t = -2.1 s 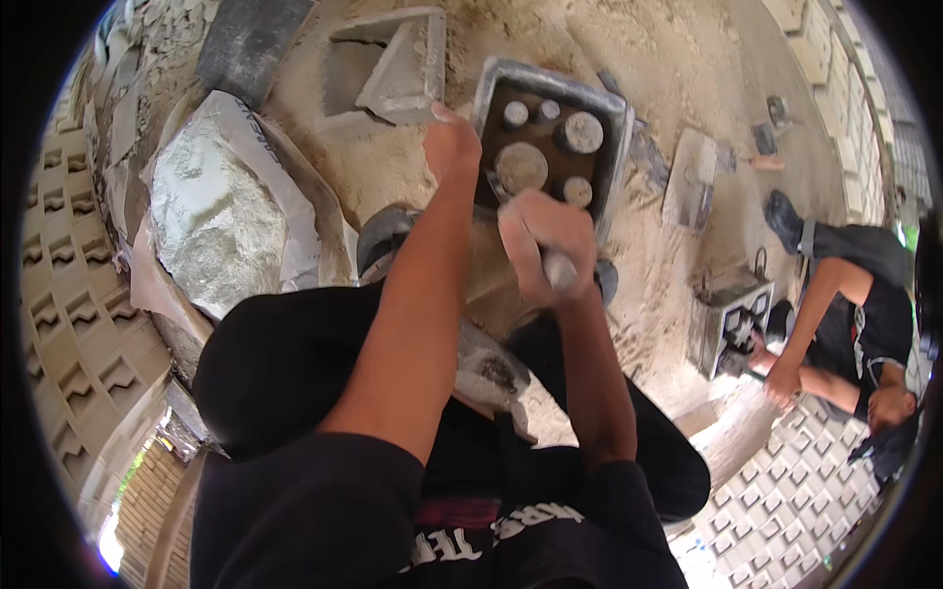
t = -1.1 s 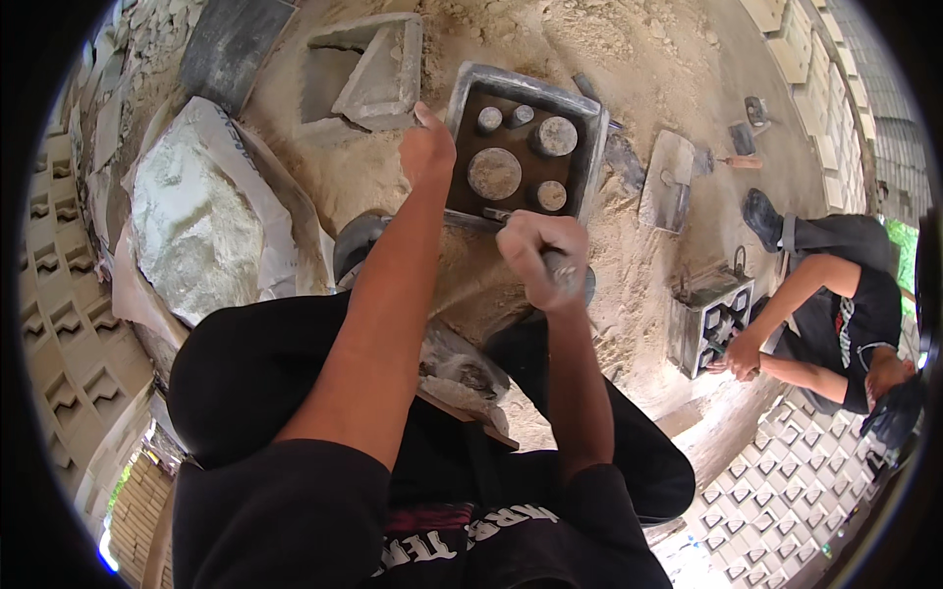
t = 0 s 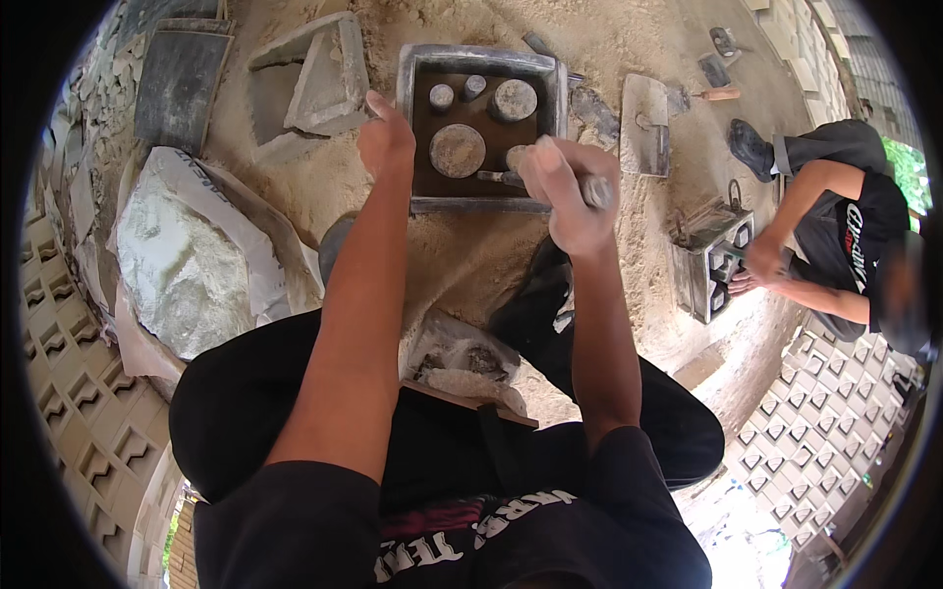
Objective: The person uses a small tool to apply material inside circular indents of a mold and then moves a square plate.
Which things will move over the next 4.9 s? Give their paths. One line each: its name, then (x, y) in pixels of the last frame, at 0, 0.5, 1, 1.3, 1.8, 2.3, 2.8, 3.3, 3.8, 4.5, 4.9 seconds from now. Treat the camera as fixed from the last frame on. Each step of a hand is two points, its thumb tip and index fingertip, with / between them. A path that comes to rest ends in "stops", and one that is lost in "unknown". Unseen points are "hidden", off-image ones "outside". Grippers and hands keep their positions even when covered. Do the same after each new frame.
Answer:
metal tamping tool with flat head: (528, 181) (557, 191) (556, 187) (551, 177) (544, 161) (531, 105) (524, 75) (519, 55) (523, 87) (530, 122) (546, 126)
left hand: (373, 93)/(391, 129) (374, 95)/(387, 128) (376, 95)/(391, 130) (390, 88)/(390, 117) (445, 101)/(401, 114) (470, 133)/(479, 91) (468, 129)/(476, 79) stops
right hand: (530, 153)/(554, 198) (594, 172)/(596, 210) (613, 165)/(582, 191) (599, 149)/(571, 167) (567, 120)/(547, 152) (544, 55)/(523, 84) (557, 1)/(544, 36) outside/(533, 5) (520, 39)/(521, 82) (520, 116)/(530, 123) (558, 115)/(579, 137)

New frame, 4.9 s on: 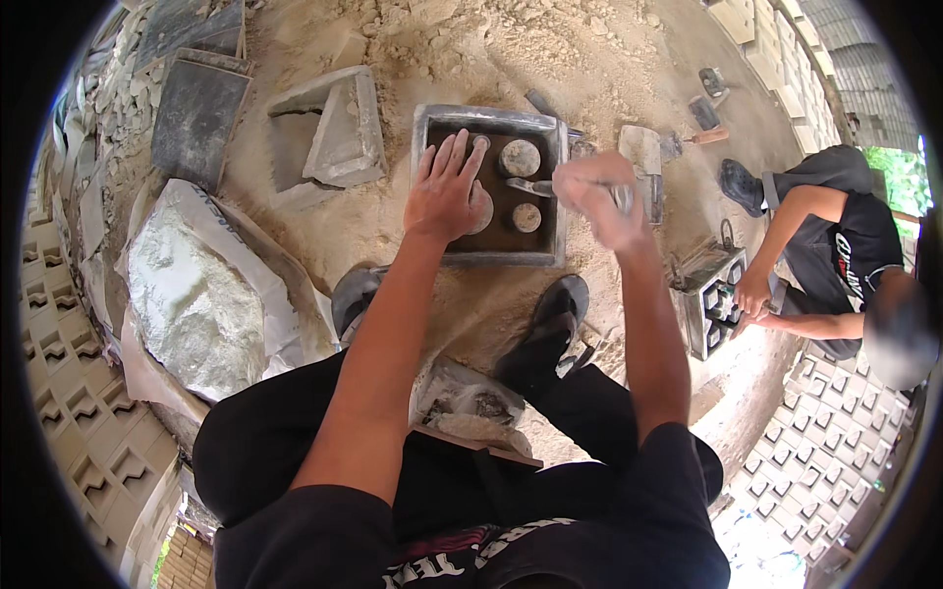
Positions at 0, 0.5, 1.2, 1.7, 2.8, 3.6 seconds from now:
metal tamping tool with flat head: (551, 188) (553, 185) (525, 181) (514, 146) (497, 124) (463, 99)
right hand: (562, 179)/(580, 197) (557, 136)/(548, 179) (525, 131)/(517, 167) (493, 85)/(504, 133) (514, 43)/(512, 91) (423, 35)/(471, 83)

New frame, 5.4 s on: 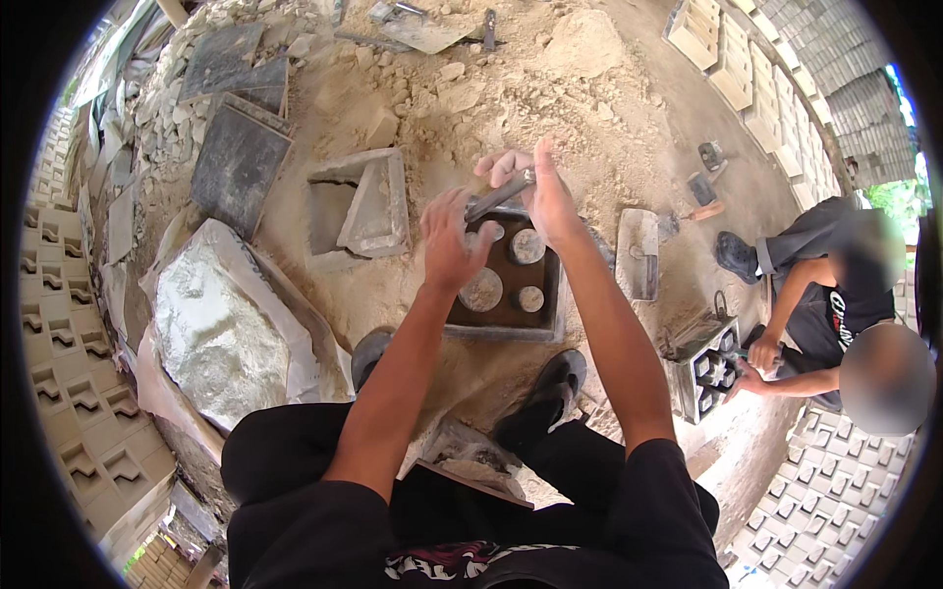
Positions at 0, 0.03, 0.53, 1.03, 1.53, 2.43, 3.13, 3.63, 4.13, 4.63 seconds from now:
metal tamping tool with flat head: (495, 197) (497, 194) (501, 111) (622, 236) (624, 252) (561, 181) (615, 232) (637, 276) (607, 265) (685, 268)
left hand: (480, 215)/(468, 191) (494, 214)/(483, 186) (541, 104)/(528, 118) (671, 278)/(660, 245) (647, 295)/(642, 274) (585, 213)/(570, 197) (639, 278)/(627, 259) (636, 293)/(614, 269) (615, 287)/(598, 263) (463, 209)/(449, 196)
right hand: (558, 133)/(501, 186) (558, 131)/(501, 186) (772, 101)/(675, 50) (713, 148)/(639, 161) (706, 163)/(618, 162) (713, 221)/(666, 185) (749, 247)/(698, 249) (706, 288)/(690, 269) (664, 256)/(671, 270) (732, 191)/(717, 225)

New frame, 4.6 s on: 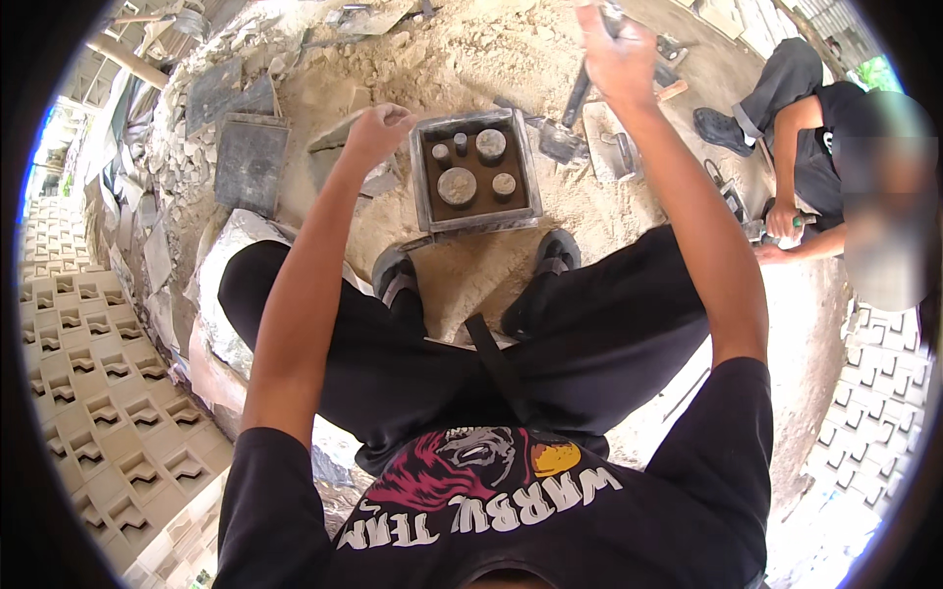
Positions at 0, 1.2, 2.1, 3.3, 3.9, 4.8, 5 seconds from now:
metal tamping tool with flat head: (581, 85) (556, 77) (552, 108) (519, 103) (520, 126) (524, 120) (537, 126)
left hand: (415, 120)/(408, 118) (403, 167)/(407, 188) stops
right hand: (582, 11)/(589, 42) (600, 17)/(595, 62) (620, 46)/(574, 51) (561, 52)/(557, 96) (524, 95)/(540, 126) (523, 94)/(530, 116) (527, 104)/(535, 124)

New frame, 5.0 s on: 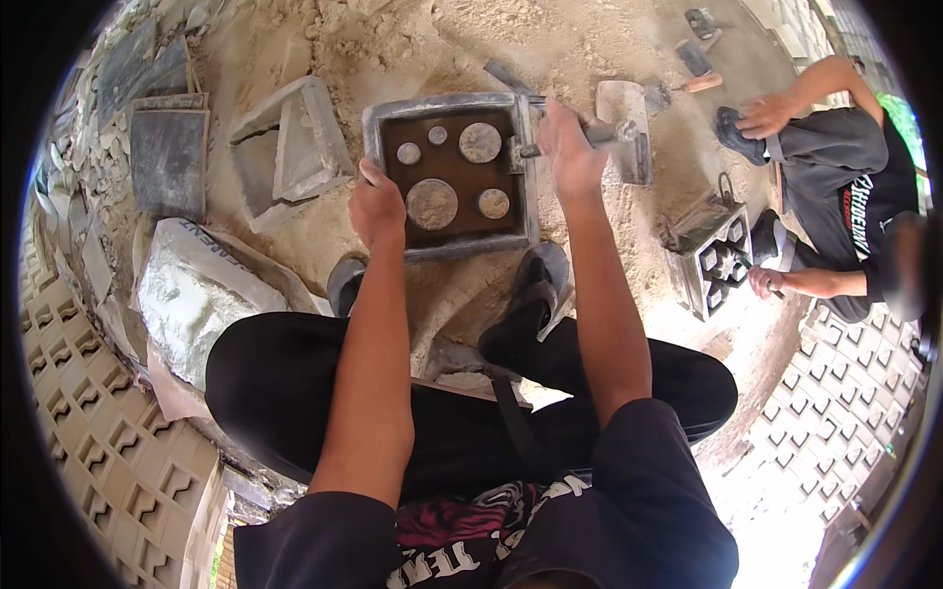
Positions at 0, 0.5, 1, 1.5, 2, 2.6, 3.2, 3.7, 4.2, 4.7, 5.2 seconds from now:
metal tamping tool with flat head: (560, 144) (553, 166) (549, 168) (517, 165) (519, 194) (497, 163) (496, 152) (484, 126) (481, 101) (474, 111) (476, 110)
right hand: (550, 107)/(558, 142) (528, 126)/(538, 165) (539, 127)/(541, 166) (503, 116)/(509, 166) (476, 164)/(491, 204) (442, 129)/(459, 166) (481, 105)/(483, 150) (491, 74)/(488, 122) (459, 77)/(462, 106) (438, 124)/(454, 116) (467, 55)/(464, 49)

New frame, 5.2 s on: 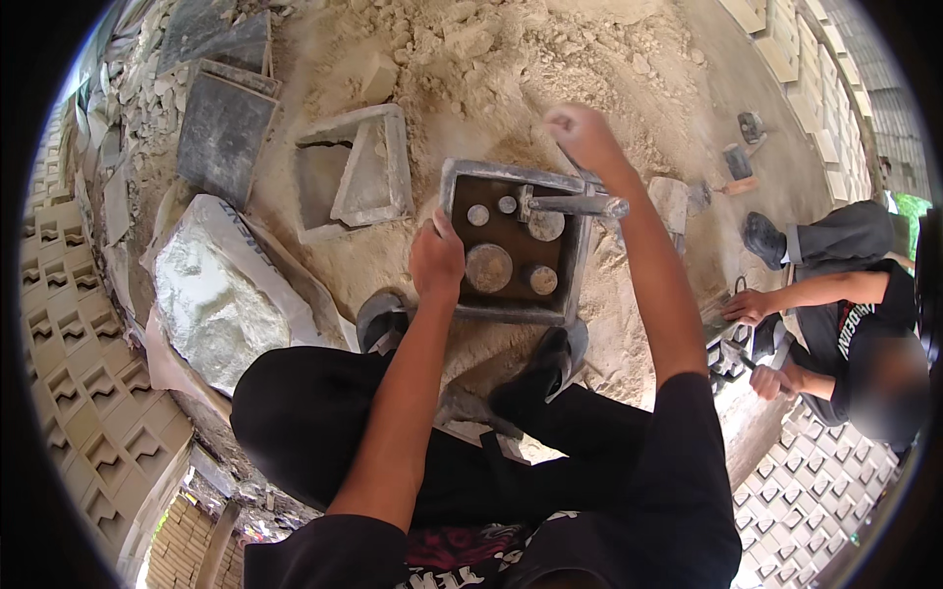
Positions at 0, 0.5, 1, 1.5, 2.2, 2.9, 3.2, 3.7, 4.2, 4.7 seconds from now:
metal tamping tool with flat head: (567, 205) (567, 205) (567, 205) (567, 205) (567, 205) (567, 205) (576, 204) (574, 252) (581, 277) (542, 247)
right hand: (548, 131)/(546, 122) (515, 125)/(514, 122) (524, 125)/(519, 120) (509, 129)/(503, 124) (594, 226)/(573, 238) (562, 238)/(578, 215) (571, 149)/(564, 190) (546, 213)/(553, 251) (578, 244)/(577, 285) (539, 207)/(535, 239)

